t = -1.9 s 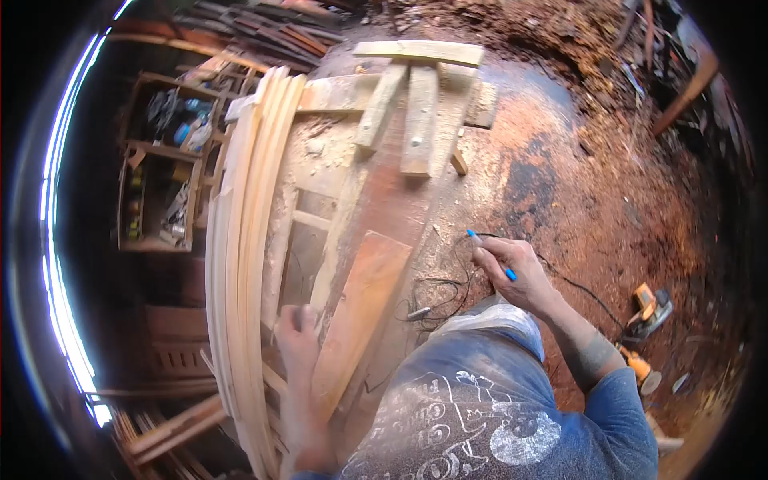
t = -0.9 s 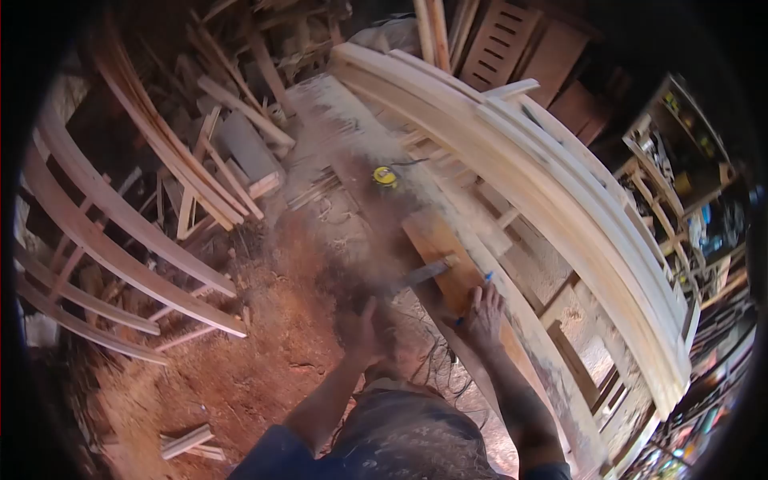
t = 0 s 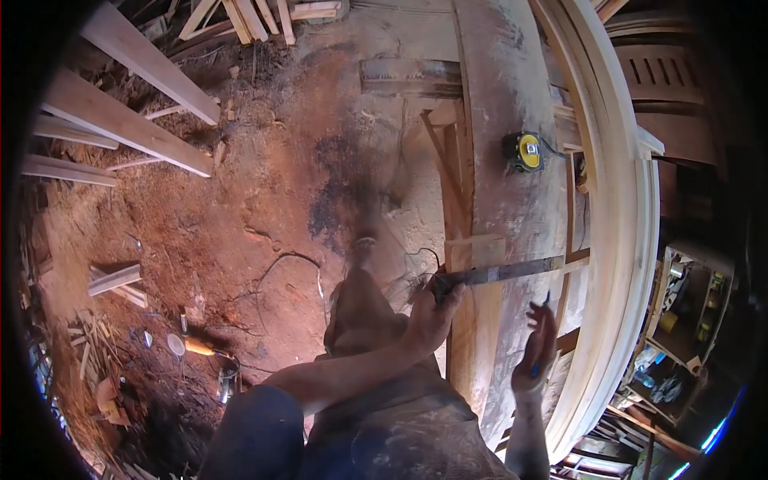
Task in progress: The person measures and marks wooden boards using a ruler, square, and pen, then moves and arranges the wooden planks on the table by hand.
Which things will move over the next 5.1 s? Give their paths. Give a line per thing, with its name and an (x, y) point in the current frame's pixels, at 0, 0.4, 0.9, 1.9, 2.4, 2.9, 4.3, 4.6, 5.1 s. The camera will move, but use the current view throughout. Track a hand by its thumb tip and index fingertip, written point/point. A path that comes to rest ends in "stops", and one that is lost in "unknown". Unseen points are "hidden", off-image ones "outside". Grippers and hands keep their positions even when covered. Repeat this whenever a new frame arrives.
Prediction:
ballpoint pen with blue ends: (541, 334) (520, 290) (506, 276) (510, 266) (506, 268) (507, 270) (556, 262) (517, 273) (548, 264)
metal try square with black handle: (494, 274) (493, 267) (499, 263) (522, 259) (522, 259) (523, 259) (498, 266) (523, 259) (498, 266)
right hand: (537, 333)/(545, 306) (501, 286)/(497, 275) (481, 273)/(483, 266) (486, 267)/(485, 262) (481, 268)/(483, 261) (484, 268)/(485, 262) (535, 258)/(535, 255) (492, 267)/(495, 264) (526, 259)/(525, 257)

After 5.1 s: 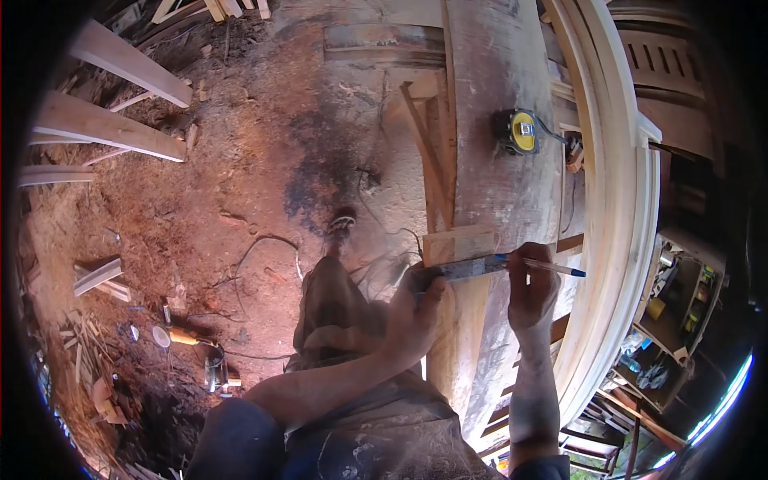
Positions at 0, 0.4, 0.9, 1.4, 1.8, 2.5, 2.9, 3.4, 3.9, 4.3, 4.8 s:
ballpoint pen with blue ends: (540, 265) (466, 290) (547, 297) (510, 421) (470, 461) (434, 461) (440, 469) (441, 471) (505, 443) (515, 439) (603, 375)
metal try square with black handle: (482, 265) (495, 261) (485, 263) (403, 246) (369, 148) (384, 97) (383, 79) (378, 74) (534, 173) (482, 148) (423, 109)
wide orange-brown plank: (454, 336) (454, 336) (454, 336) (486, 366) (474, 412) (473, 447) (458, 451) (470, 459) (535, 436) (536, 416) (483, 306)
pair of narrow pale wood strips: hidden hidden hidden (586, 258) (586, 258) (586, 258) (586, 258) (586, 258) (586, 258) (586, 258) (626, 347)
left hand: (441, 282)/(439, 269) (440, 281)/(439, 268) (437, 283)/(435, 271) (445, 317)/(432, 303) (448, 319)/(439, 307) (454, 321)/(447, 310) (452, 316)/(444, 303) (462, 339)/(457, 334) (554, 323)/(547, 324) (526, 350)/(517, 349) (474, 203)/(441, 193)
right hand: (515, 258)/(514, 256) (445, 275)/(447, 271) (526, 288)/(518, 288) (516, 389)/(506, 377) (481, 443)/(476, 438) (445, 447)/(446, 448) (455, 459)/(461, 455) (448, 463)/(467, 459) (507, 441)/(515, 440) (519, 437)/(520, 437) (588, 382)/(611, 379)

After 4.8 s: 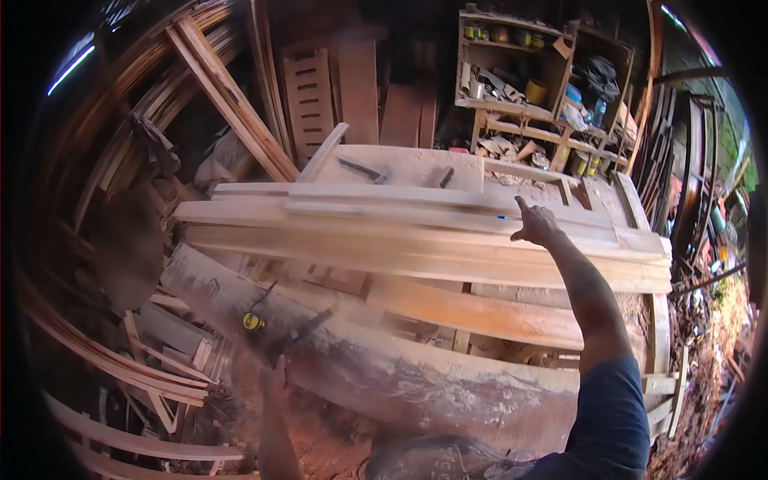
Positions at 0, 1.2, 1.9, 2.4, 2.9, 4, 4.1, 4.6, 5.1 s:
ballpoint pen with blue ends: (510, 217) hidden (657, 408) (588, 411) hidden (339, 394) (364, 402) hidden hidden
metal try square with black handle: (300, 332) (329, 231) (315, 285) (307, 324) stops
yellow and black tape measure: (252, 322) (252, 322) (252, 322) (252, 322) (252, 322) (309, 412) (327, 418) (276, 382) (252, 336)
pair of narrow pale wood strips: (444, 209) (400, 288) (513, 304) (445, 360) (456, 405) stops
left hand: (280, 357)/(277, 369) (382, 232)/(384, 224) (580, 371)/(567, 342) (514, 429)/(526, 407) (325, 363)/(320, 358) (316, 424)/(323, 390) (334, 433)/(344, 399) (267, 381)/(272, 369) (253, 343)/(252, 333)
right hand: (515, 240)/(521, 200) (520, 397)/(527, 366) (640, 403)/(666, 373) (586, 424)/(596, 410) (547, 414)/(551, 400) (317, 410)/(324, 405) (339, 422)/(346, 418) (614, 427)/(611, 426) (631, 417)/(630, 413)

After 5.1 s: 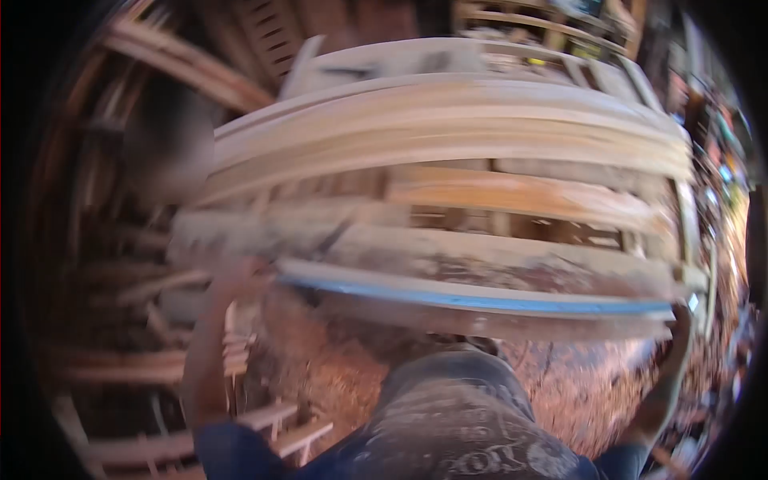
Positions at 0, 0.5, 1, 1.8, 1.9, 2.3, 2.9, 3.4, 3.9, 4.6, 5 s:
ballpoint pen with blue ends: hidden hidden hidden (686, 310) (684, 310) (702, 308) (700, 301) (544, 249) (328, 261) stops
yellow and black tape measure: (266, 275) (270, 265) (278, 269) (296, 285) (298, 283) (275, 267) (278, 267) (283, 273) (290, 274) stops
left hand: (270, 282)/(267, 273) (278, 274)/(272, 268) (283, 268)/(269, 260) (275, 268)/(264, 264) (276, 267)/(264, 262) (290, 281)/(268, 264) (292, 279)/(272, 267) (285, 276)/(272, 265) stops
right hand: (671, 309)/(670, 305) (680, 296)/(677, 299) (669, 320)/(671, 304) (680, 304)/(683, 300) (678, 305)/(682, 300) (693, 301)/(691, 301) (692, 300)/(690, 303) (526, 245)/(530, 241) (306, 266)/(317, 266) stops

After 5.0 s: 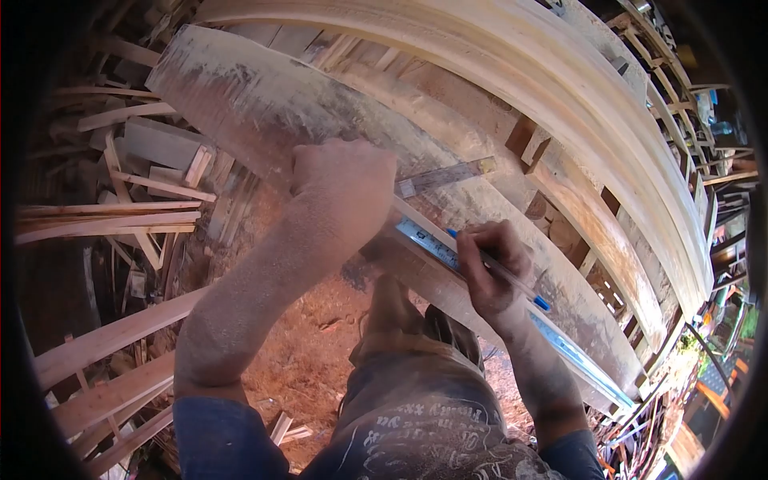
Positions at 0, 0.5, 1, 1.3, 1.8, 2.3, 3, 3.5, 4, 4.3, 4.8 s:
ballpoint pen with blue ends: (499, 269) (545, 376) (528, 378) (515, 379) (487, 380) (562, 398) (564, 409) (613, 427) (629, 416) stops
metal try square with black handle: (432, 179) (432, 179) (432, 179) (432, 179) (432, 179) (436, 176) (543, 290) (617, 400) (637, 383) stops
yellow and black tape measure: (389, 217) (370, 215) (298, 247) (286, 281) (305, 206) (288, 157) stops
pair of narrow pale wood strips: (542, 330) (542, 330) (542, 330) (542, 330) (542, 330) (542, 330) (561, 337) (623, 414) (623, 414) (624, 401) (623, 401)
left hand: (392, 217)/(359, 189) (385, 222)/(357, 201) (305, 262)/(302, 246) (326, 287)/(339, 232) (322, 170)/(309, 189) (377, 224)/(350, 214) (335, 168)/(342, 157) (646, 353)/(665, 336) (614, 419)/(630, 415) (617, 414)/(630, 409) (618, 412)/(630, 408)
right hand: (458, 239)/(472, 249) (557, 374)/(540, 369) (608, 435)/(601, 408) (628, 434)/(629, 420) (477, 386)/(465, 375) (547, 387)/(534, 385) (566, 413)/(550, 406) (617, 429)/(609, 421) (627, 416)/(617, 420) stops

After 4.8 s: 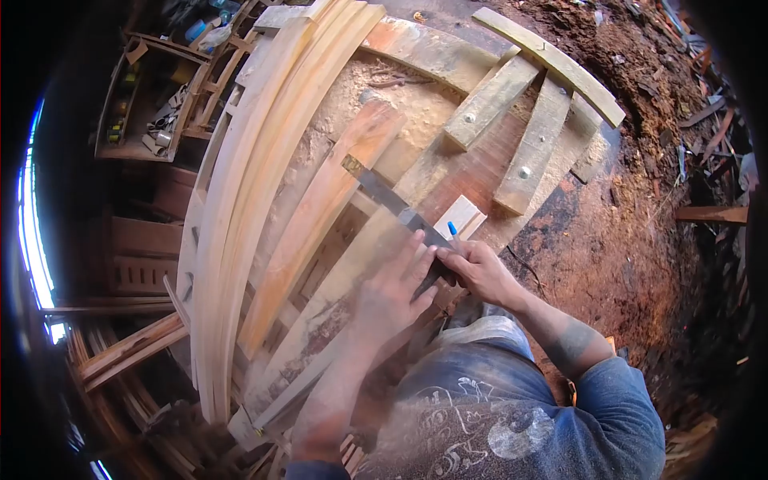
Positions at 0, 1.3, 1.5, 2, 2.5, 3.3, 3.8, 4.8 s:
ballpoint pen with blue ends: (455, 234) (481, 254) (472, 251) (471, 251) (499, 267) (505, 226) (544, 185) (460, 196)
metal try square with black handle: (398, 208) (399, 206) (398, 205) (400, 207) (398, 206) (436, 198) stops
left hand: (427, 287)/(430, 247) (431, 289)/(433, 248) (429, 289)/(434, 248) (429, 289)/(432, 247) (434, 279)/(431, 248) (435, 269)/(437, 243) (428, 265)/(436, 240) (420, 271)/(436, 235)
right hand: (439, 252)/(444, 274) (456, 247)/(460, 242) (446, 241)/(451, 238) (450, 242)/(457, 242) (486, 266)/(487, 269) (477, 251)/(482, 261) (527, 177)/(507, 193) (446, 222)/(451, 213)

